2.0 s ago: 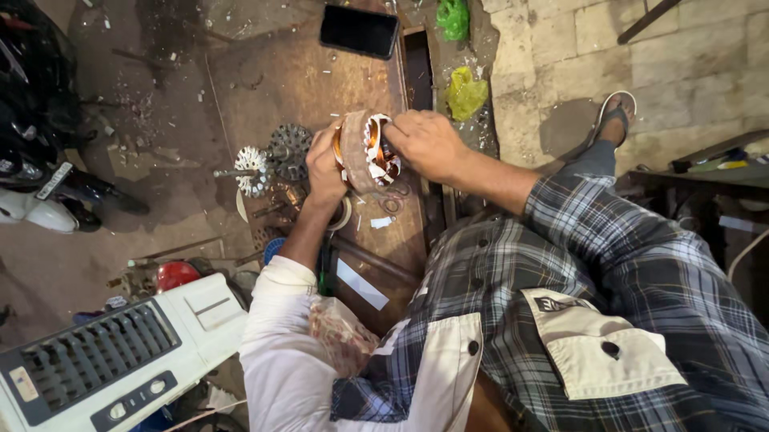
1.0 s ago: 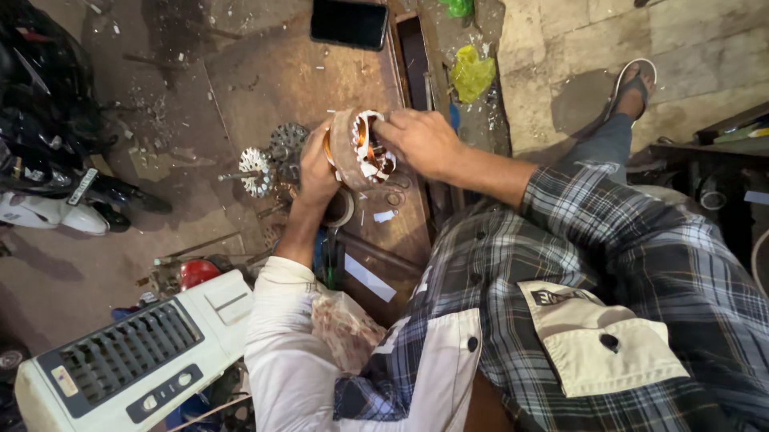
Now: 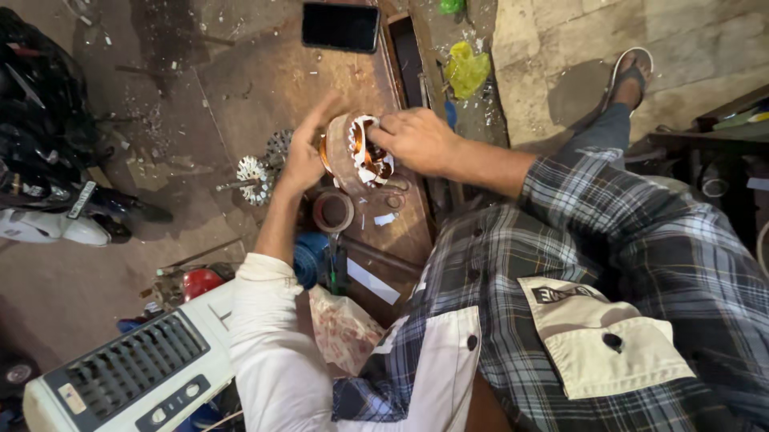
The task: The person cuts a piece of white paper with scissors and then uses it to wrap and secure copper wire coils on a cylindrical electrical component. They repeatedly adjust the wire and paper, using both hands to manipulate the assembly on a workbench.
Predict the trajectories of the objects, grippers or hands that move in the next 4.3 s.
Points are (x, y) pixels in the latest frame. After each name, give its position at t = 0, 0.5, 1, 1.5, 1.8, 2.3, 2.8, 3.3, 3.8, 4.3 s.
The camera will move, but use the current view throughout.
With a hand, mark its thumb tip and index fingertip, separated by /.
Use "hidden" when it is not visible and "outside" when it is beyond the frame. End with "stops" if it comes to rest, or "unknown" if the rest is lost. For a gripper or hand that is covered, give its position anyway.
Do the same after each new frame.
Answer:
metal scissors: (389, 196) (389, 196) (389, 196) (389, 196) (389, 196) (389, 196) (389, 196) (389, 196) (389, 196) (368, 185)
left hand: (349, 138)/(339, 100) (352, 142)/(351, 110) (352, 150)/(344, 104) (344, 137)/(334, 113) (342, 138)/(333, 117) (345, 149)/(328, 127) (338, 133)/(327, 120) (330, 159)/(317, 138) (385, 228)/(377, 219) (379, 228)/(375, 220)
right hand: (390, 145)/(380, 133) (392, 148)/(381, 134) (387, 136)/(375, 123) (378, 141)/(377, 120) (386, 145)/(377, 123) (378, 140)/(376, 126) (378, 140)/(378, 128) (385, 139)/(387, 123) (416, 208)/(415, 200) (394, 199)/(376, 170)

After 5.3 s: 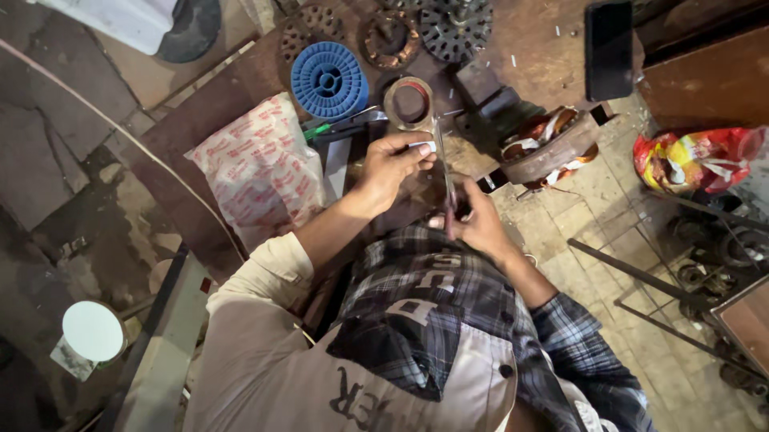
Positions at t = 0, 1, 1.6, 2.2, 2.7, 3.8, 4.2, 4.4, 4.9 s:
cylindrical motor stator with copper coils: (552, 149) (552, 149) (552, 149) (552, 149) (552, 149) (523, 130) stops
metal scissors: (445, 172) (441, 174) (441, 174) (450, 134) (443, 163) stops
small piece of white paper: (428, 146) (429, 158) (432, 153) (425, 156) (485, 209) (578, 150) (584, 161) (590, 159) (589, 149)
left hand: (423, 150)/(429, 140) (430, 154)/(435, 149) (429, 152)/(433, 145) (422, 159)/(423, 147) (472, 207)/(481, 196) (540, 97)/(538, 106) (544, 98)/(547, 107) (538, 97)/(542, 105) (547, 98)/(538, 102)
right hand: (430, 223)/(445, 177) (428, 225)/(442, 170) (437, 223)/(444, 168) (444, 185)/(458, 157) (486, 218)/(497, 206) (563, 159)/(581, 165) (575, 172)/(591, 168) (574, 173)/(593, 167) (570, 169)/(587, 157)

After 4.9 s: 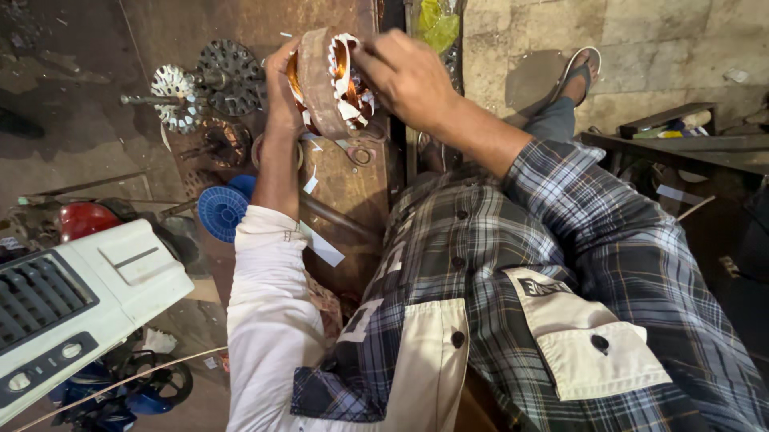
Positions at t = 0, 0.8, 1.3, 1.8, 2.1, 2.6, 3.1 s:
cylindrical motor stator with copper coils: (328, 83) (328, 85) (329, 83) (330, 86) (329, 89) (328, 88) (315, 107)
left hand: (300, 50)/(319, 43) (287, 84)/(312, 45) (290, 73)/(313, 40) (285, 56)/(306, 43) (307, 61)/(315, 48) (292, 68)/(305, 55) (282, 74)/(299, 64)
right hand: (368, 74)/(360, 52) (370, 71)/(359, 53) (362, 70)/(360, 52) (363, 71)/(370, 52) (367, 78)/(366, 68) (360, 52)/(373, 44) (357, 52)/(360, 8)

